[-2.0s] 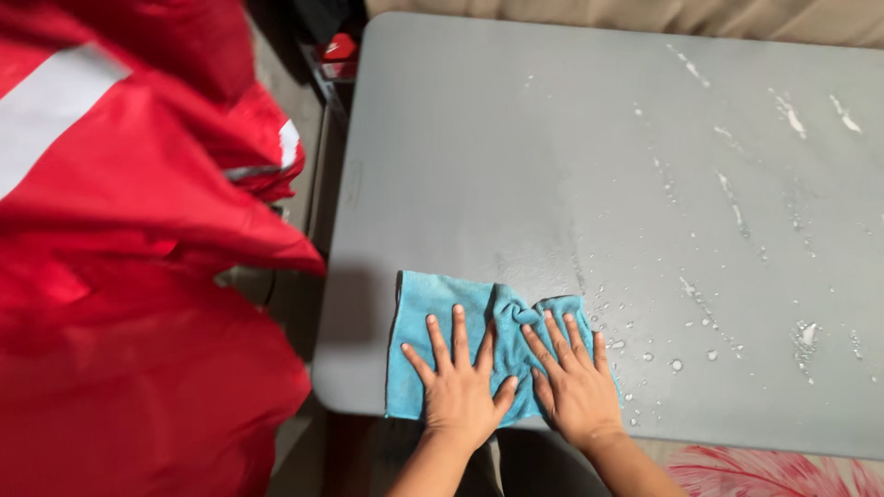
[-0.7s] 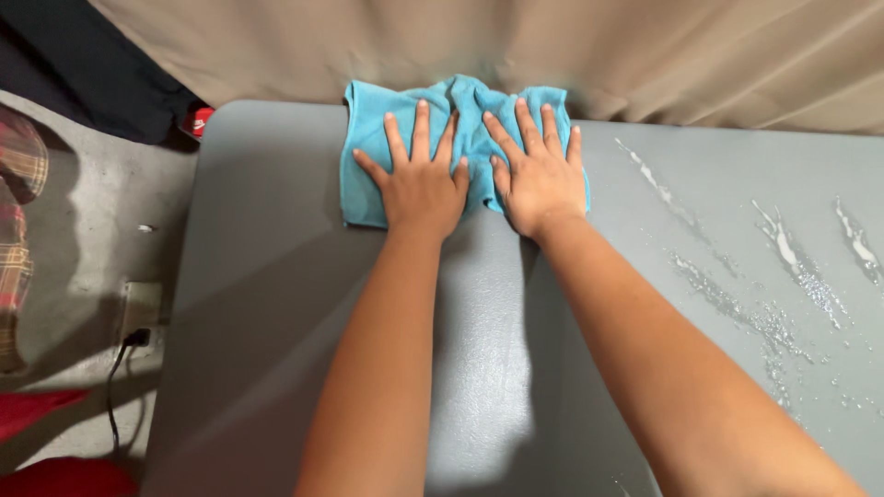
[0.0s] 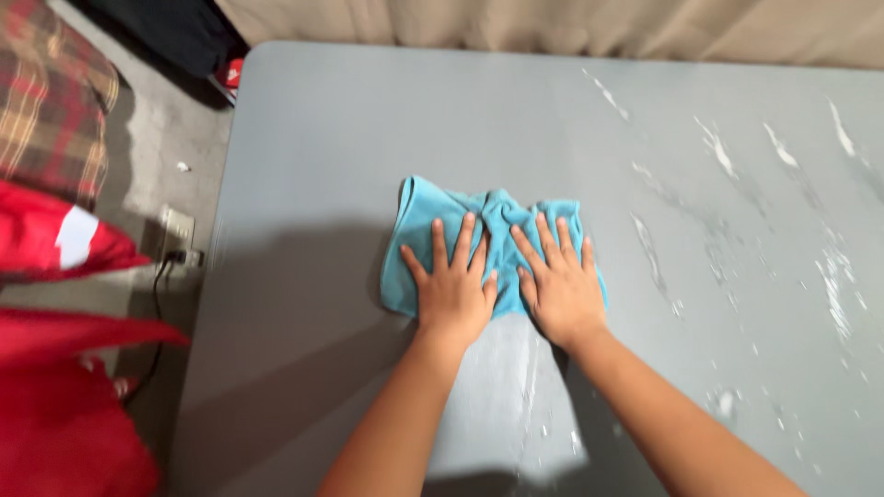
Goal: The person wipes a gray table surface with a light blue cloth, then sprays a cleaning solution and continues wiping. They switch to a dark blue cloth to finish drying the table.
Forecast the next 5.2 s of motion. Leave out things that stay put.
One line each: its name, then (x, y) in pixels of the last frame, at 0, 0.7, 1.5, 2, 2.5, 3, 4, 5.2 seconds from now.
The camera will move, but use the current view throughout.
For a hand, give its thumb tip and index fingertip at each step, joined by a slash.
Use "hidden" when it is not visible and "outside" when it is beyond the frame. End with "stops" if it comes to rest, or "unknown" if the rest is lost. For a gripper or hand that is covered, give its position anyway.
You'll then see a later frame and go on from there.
light blue cloth: (490, 253) (537, 443) (559, 302) (571, 132) (590, 45) (589, 170) (651, 438) (700, 164)
left hand: (494, 275)/(483, 235) (563, 486)/(539, 421) (575, 317)/(564, 272) (581, 143)/(573, 101) (596, 50)/(594, 11) (598, 189)/(595, 149) (681, 478)/(654, 417) (713, 176)/(707, 136)
right hand: (518, 273)/(515, 228) (579, 468)/(575, 419) (585, 310)/(585, 268) (594, 137)/(595, 96) (613, 53)/(619, 9) (618, 181)/(617, 138) (693, 461)/(695, 414) (717, 166)/(726, 121)

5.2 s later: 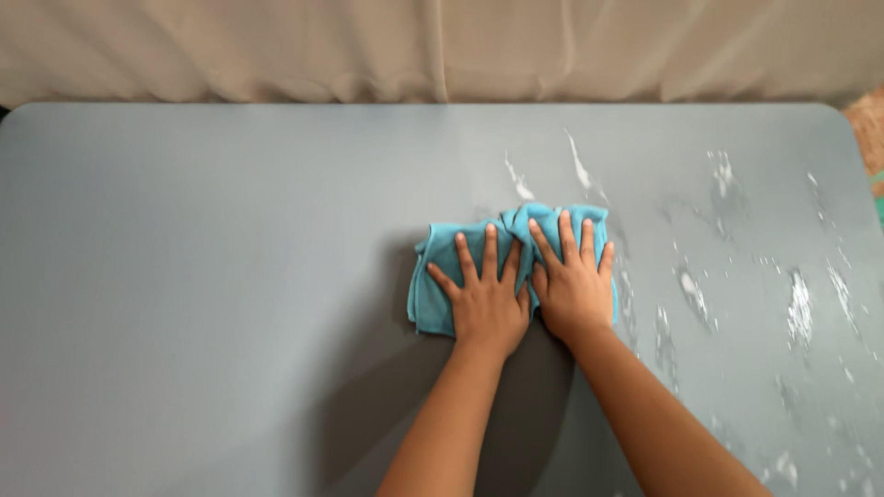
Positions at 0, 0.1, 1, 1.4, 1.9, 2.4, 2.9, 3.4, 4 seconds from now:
light blue cloth: (514, 271) (510, 235) (489, 152) (526, 307) outside outside (644, 361) (624, 222) (624, 207)
left hand: (525, 285)/(516, 241) (524, 252)/(514, 207) (496, 168)/(488, 123) (544, 333)/(521, 281) outside/(580, 476) outside/(645, 493) (664, 381)/(645, 330) (638, 236)/(625, 195) (638, 224)/(623, 184)
right hand: (534, 271)/(533, 224) (533, 235)/(531, 189) (517, 157)/(516, 113) (558, 318)/(555, 275) outside/(623, 469) outside/(680, 479) (667, 359)/(663, 315) (646, 218)/(642, 180) (653, 211)/(650, 174)

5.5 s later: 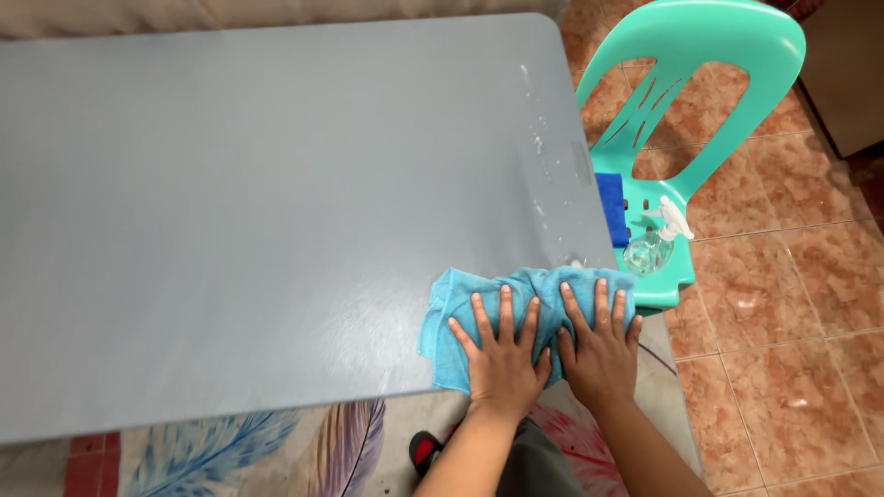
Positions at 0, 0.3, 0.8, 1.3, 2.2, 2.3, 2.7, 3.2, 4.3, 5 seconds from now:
light blue cloth: (528, 324) (546, 271) (538, 146) (514, 58) (539, 186) (544, 209) (546, 304) (546, 346) (549, 260) (518, 298)
left hand: (549, 349)/(534, 299) (570, 295)/(558, 247) (561, 168)/(552, 122) (537, 76)/(530, 41) (565, 207)/(551, 168) (569, 232)/(554, 191) (571, 338)/(556, 286) (499, 411)/(521, 378) (429, 165)/(414, 156) (416, 379)/(414, 381)
right hand: (559, 330)/(566, 288) (578, 277)/(584, 235) (566, 146)/(569, 106) (545, 57)/(545, 18) (571, 201)/(565, 165) (576, 224)/(569, 187) (580, 316)/(573, 277) (625, 401)/(603, 371) (684, 160)/(680, 143) (659, 308)/(645, 303)

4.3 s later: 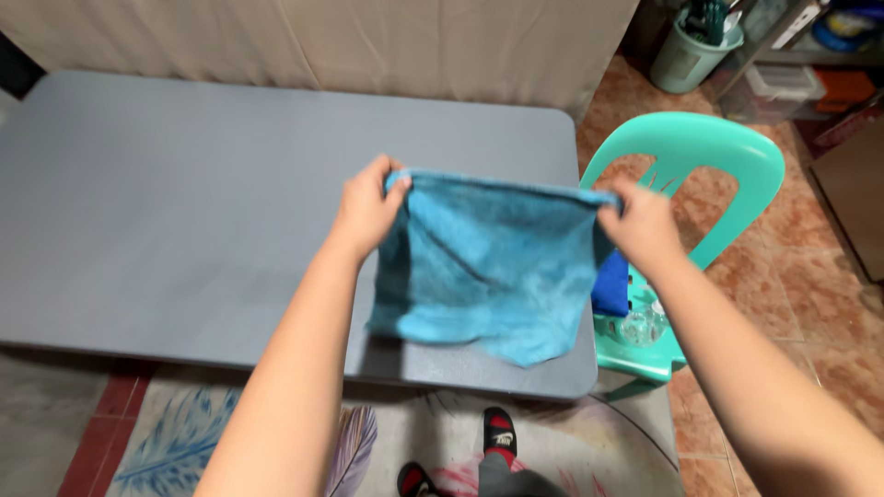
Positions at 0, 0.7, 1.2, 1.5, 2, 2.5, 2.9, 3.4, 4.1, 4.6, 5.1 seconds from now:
light blue cloth: (490, 265) (472, 302) (463, 301) (460, 285) (461, 284) (518, 268) (536, 274) (521, 270) (521, 270) (532, 293) (491, 292)
clear spray bottle with white trigger: (639, 323) (639, 323) (639, 323) (639, 323) (639, 323) (639, 323) (639, 323) (650, 304) (658, 280) (672, 277) (600, 334)
left hand: (408, 180)/(400, 175) (377, 348)/(376, 354) (368, 268)/(360, 279) (368, 247)/(361, 254) (380, 308)/(361, 307) (560, 273)/(539, 256) (584, 343)/(575, 278) (584, 295)/(562, 258) (566, 279)/(556, 255) (518, 297)/(491, 290) (476, 298)/(481, 277)
right hand: (606, 207)/(604, 196) (597, 337)/(589, 335) (546, 248)/(547, 255) (537, 233)/(548, 234) (473, 314)/(465, 293) (594, 309)/(589, 285) (647, 348)/(644, 328) (655, 317)/(682, 290) (670, 274)/(674, 268) (654, 257)/(656, 235) (556, 310)/(540, 298)

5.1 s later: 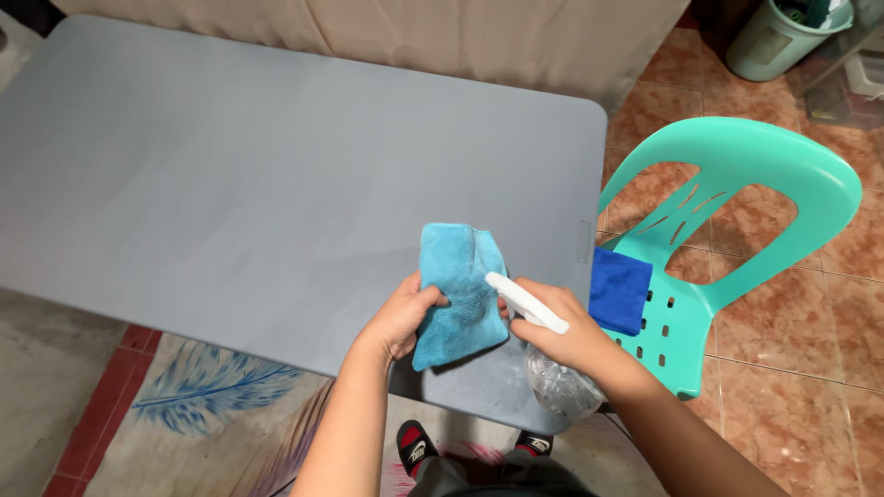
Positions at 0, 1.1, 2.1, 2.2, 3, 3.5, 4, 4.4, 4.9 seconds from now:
light blue cloth: (460, 294) (431, 297) (435, 298) (436, 300) (438, 306) (436, 302) (425, 295) (412, 301) (428, 294)
clear spray bottle with white trigger: (552, 356) (538, 385) (551, 388) (551, 382) (542, 378) (548, 387) (535, 400) (443, 406) (376, 394)
left hand: (443, 299)/(455, 277) (422, 298)/(444, 261) (415, 301)/(437, 257) (414, 305)/(436, 257) (425, 308)/(448, 265) (416, 303)/(436, 256) (403, 301)/(369, 274) (465, 413)/(405, 320) (364, 378)/(373, 321)
right hand: (514, 324)/(502, 309) (508, 373)/(483, 347) (525, 372)/(503, 347) (529, 361)/(502, 329) (524, 360)/(499, 326) (520, 366)/(502, 345) (496, 368)/(487, 343) (418, 396)/(412, 323) (447, 283)/(468, 251)

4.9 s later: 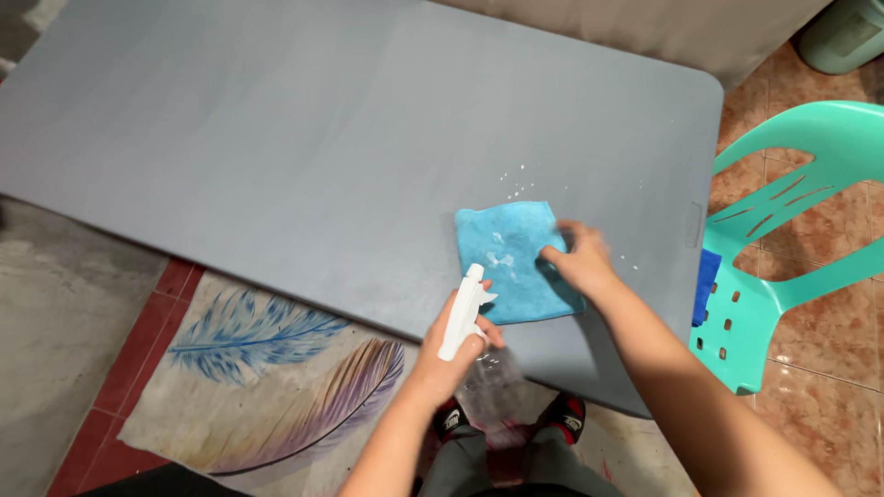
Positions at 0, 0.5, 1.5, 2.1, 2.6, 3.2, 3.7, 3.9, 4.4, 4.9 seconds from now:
light blue cloth: (518, 261) (513, 267) (599, 287) (609, 261) (614, 313) (603, 249) (540, 272) (606, 217) (477, 247) (404, 198)
clear spray bottle with white trigger: (481, 359) (432, 389) (447, 365) (483, 348) (496, 345) (468, 352) (404, 337) (385, 323) (351, 291) (350, 265)
left hand: (479, 341)/(483, 284) (468, 339)/(462, 334) (482, 316)/(485, 315) (511, 293)/(511, 295) (516, 290)/(515, 290) (488, 297)/(487, 299) (419, 279)/(418, 288) (401, 264)/(403, 269) (368, 229)/(372, 244) (363, 203)/(369, 214)
right hand: (540, 252)/(561, 220) (535, 261)/(537, 268) (566, 317)/(575, 255) (609, 297)/(582, 258) (638, 351)/(599, 321) (612, 280)/(579, 249) (556, 311)/(522, 274) (591, 234)/(592, 195) (491, 283)/(462, 247) (401, 242)/(394, 207)

